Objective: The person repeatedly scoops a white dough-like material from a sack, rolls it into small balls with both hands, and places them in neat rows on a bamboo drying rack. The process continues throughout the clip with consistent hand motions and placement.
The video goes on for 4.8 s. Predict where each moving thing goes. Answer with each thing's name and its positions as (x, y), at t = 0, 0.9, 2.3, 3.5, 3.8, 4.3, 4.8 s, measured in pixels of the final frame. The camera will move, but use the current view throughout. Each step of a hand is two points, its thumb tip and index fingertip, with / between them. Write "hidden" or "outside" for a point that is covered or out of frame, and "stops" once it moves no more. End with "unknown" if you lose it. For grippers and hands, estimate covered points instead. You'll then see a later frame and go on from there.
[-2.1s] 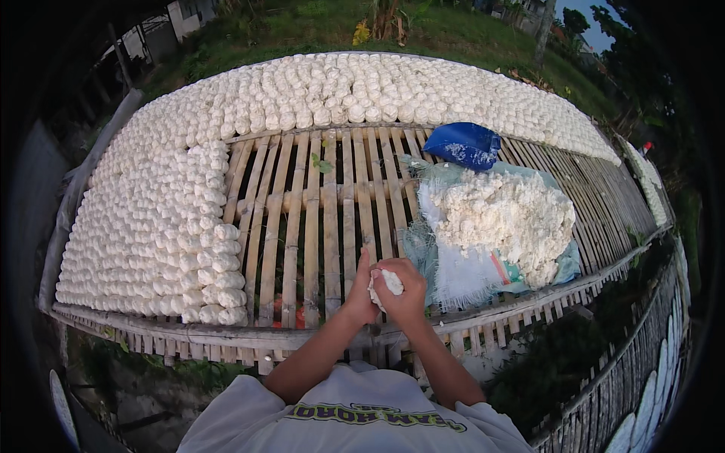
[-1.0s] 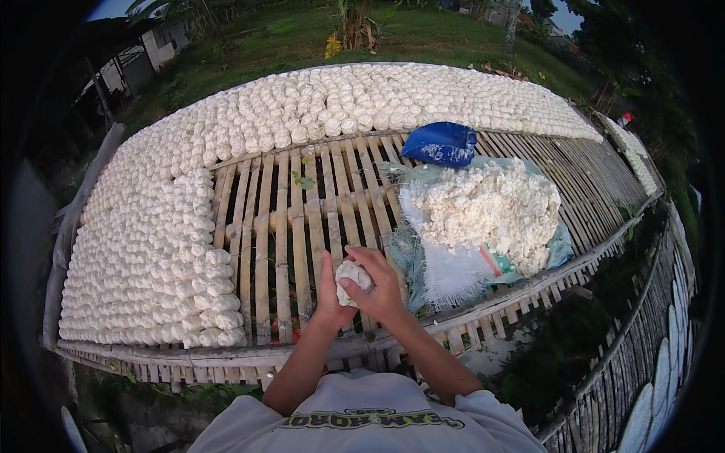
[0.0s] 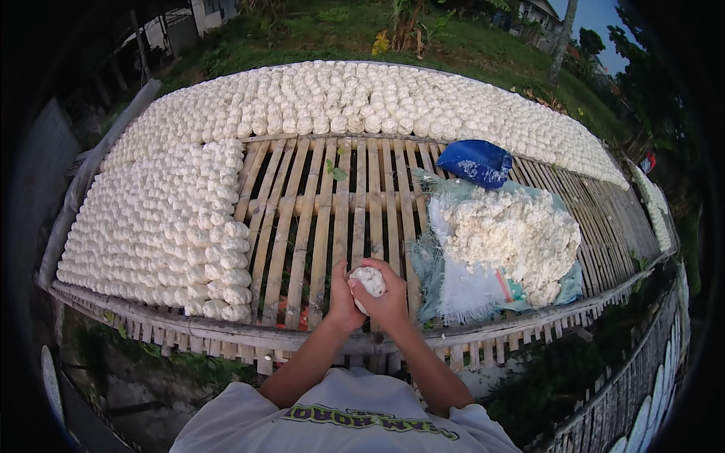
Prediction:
white dough ball: (367, 285) (357, 296) (261, 205) hidden hidden hidden hidden
left hand: (338, 255)/(374, 262) (335, 268)/(374, 276) (254, 317)/(240, 310) (331, 326)/(326, 321) stops
right hand: (350, 287)/(362, 261) (342, 296)/(355, 271) (252, 206)/(260, 195) (478, 224)/(488, 215) (469, 257)/(471, 248) (451, 261)/(466, 254) (447, 270)/(457, 260)

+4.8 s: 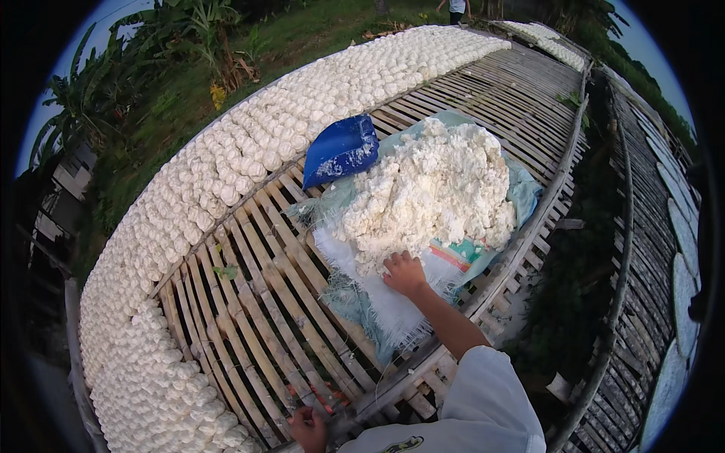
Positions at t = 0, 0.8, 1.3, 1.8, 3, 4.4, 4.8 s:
white dough ball: hidden hidden hidden hidden hidden (323, 384) (308, 399)
left hand: (313, 411)/(309, 410) (315, 412)/(312, 411) (319, 411)/(316, 411) (319, 412)/(316, 412) (320, 413)/(318, 414) (281, 367)/(308, 344) (272, 386)/(294, 368)
right hand: (385, 280)/(388, 262) (406, 265)/(405, 251) (412, 236)/(421, 228) (405, 274)/(407, 253) (401, 254)/(405, 235) (321, 376)/(309, 358) (287, 406)/(281, 388)

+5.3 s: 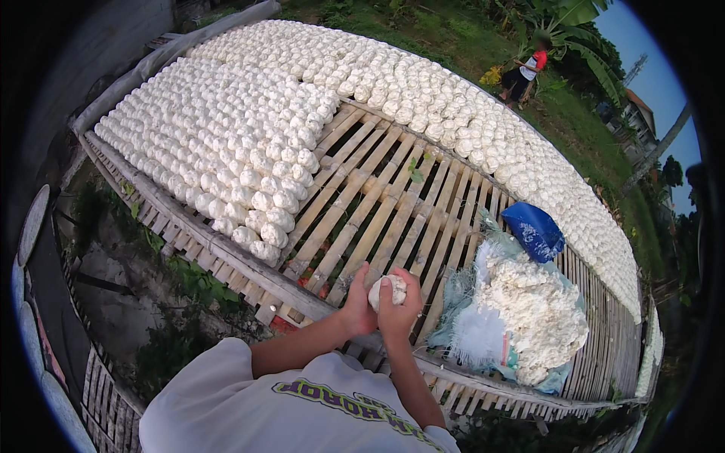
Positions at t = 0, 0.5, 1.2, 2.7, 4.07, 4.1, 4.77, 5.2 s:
white dough ball: (386, 292) (366, 303) (378, 292) (351, 204) hidden hidden hidden hidden
left hand: (365, 264)/(397, 277) (369, 268)/(398, 284) (343, 253)/(372, 264) (277, 266)/(267, 256) (356, 324)/(357, 314) (357, 328)/(358, 317) (358, 322)/(359, 314) (358, 321)/(358, 314)
right hand: (385, 282)/(393, 273) (352, 304)/(357, 283) (370, 286)/(379, 270) (358, 190)/(356, 192) (525, 299)/(531, 296) (528, 296)/(535, 293) (500, 313)/(506, 312) (497, 313)/(507, 316)

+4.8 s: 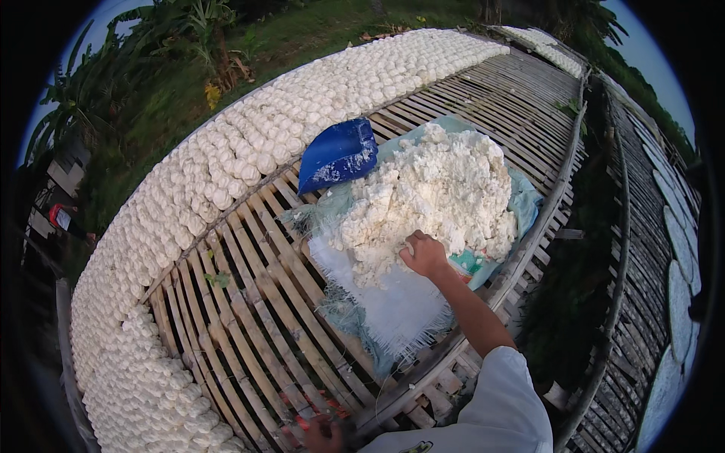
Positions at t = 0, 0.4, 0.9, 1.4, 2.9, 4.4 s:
white dough ball: hidden hidden hidden (407, 292) (404, 302) (340, 368)
left hand: (332, 423)/(325, 419) (331, 423)/(325, 419) (331, 421)/(326, 418) (334, 420)/(329, 416) (336, 417)/(331, 415) (317, 352)/(340, 339)
right hand: (404, 252)/(409, 238) (404, 251)/(416, 237) (403, 264)/(412, 244) (410, 260)/(408, 252) (395, 306)/(399, 280) (323, 372)/(323, 355)

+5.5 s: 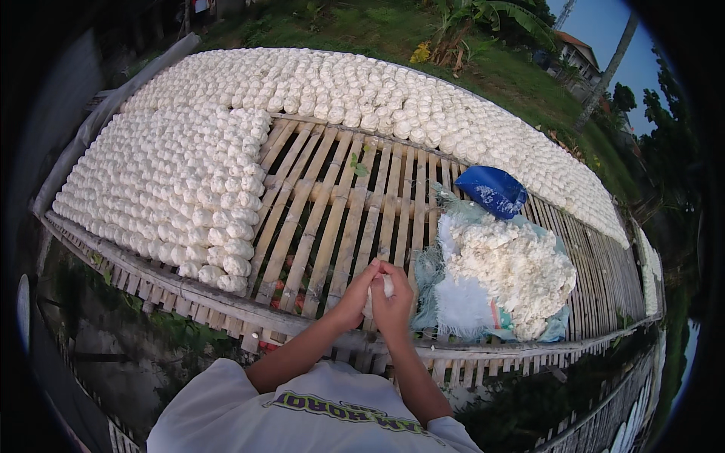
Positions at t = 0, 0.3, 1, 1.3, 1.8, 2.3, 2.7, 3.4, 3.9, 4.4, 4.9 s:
white dough ball: (379, 291) (369, 285) (350, 288) (363, 277) (328, 290) (313, 271) (314, 250) (289, 156) (259, 159) hidden hidden
left hand: (366, 258)/(389, 269) (357, 251)/(384, 264) (342, 255)/(375, 265) (335, 258)/(364, 261) (324, 261)/(355, 260) (304, 254)/(330, 251) (287, 247)/(306, 244) (253, 296)/(239, 289) (251, 296)/(244, 290) (278, 290)/(272, 286) (351, 324)/(346, 312)
right hand: (375, 276)/(378, 265) (361, 279)/(372, 264) (346, 289)/(362, 262) (341, 283)/(364, 256) (312, 301)/(329, 271) (313, 267)/(316, 250) (320, 247)/(322, 240) (289, 153)/(298, 150) (304, 190)/(302, 184) (472, 280)/(472, 278) (493, 259)/(507, 255)

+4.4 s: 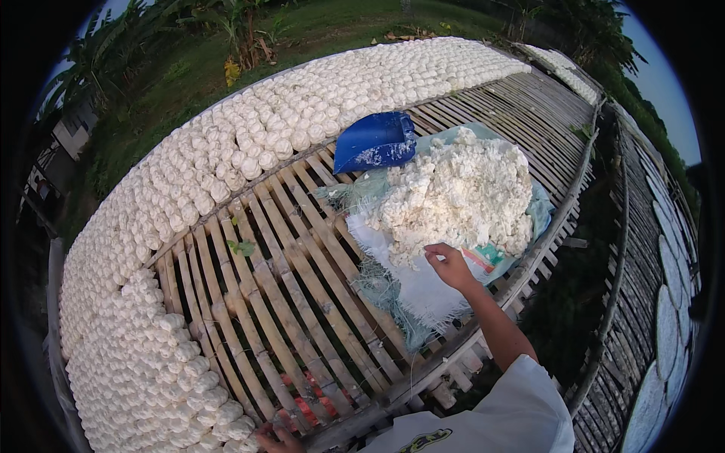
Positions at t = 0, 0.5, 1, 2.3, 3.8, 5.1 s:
white dough ball: hidden hidden hidden hidden (418, 276) (407, 353)
left hand: (282, 422)/(276, 422) (359, 400)/(346, 394) (359, 402)/(348, 396) (354, 402)/(348, 400) (361, 396)/(355, 394) (383, 333)/(408, 324)
right hand: (427, 255)/(426, 250) (430, 205)/(439, 188) (432, 203)/(433, 184) (443, 241)/(446, 228) (410, 285)/(412, 264) (405, 367)/(406, 337)

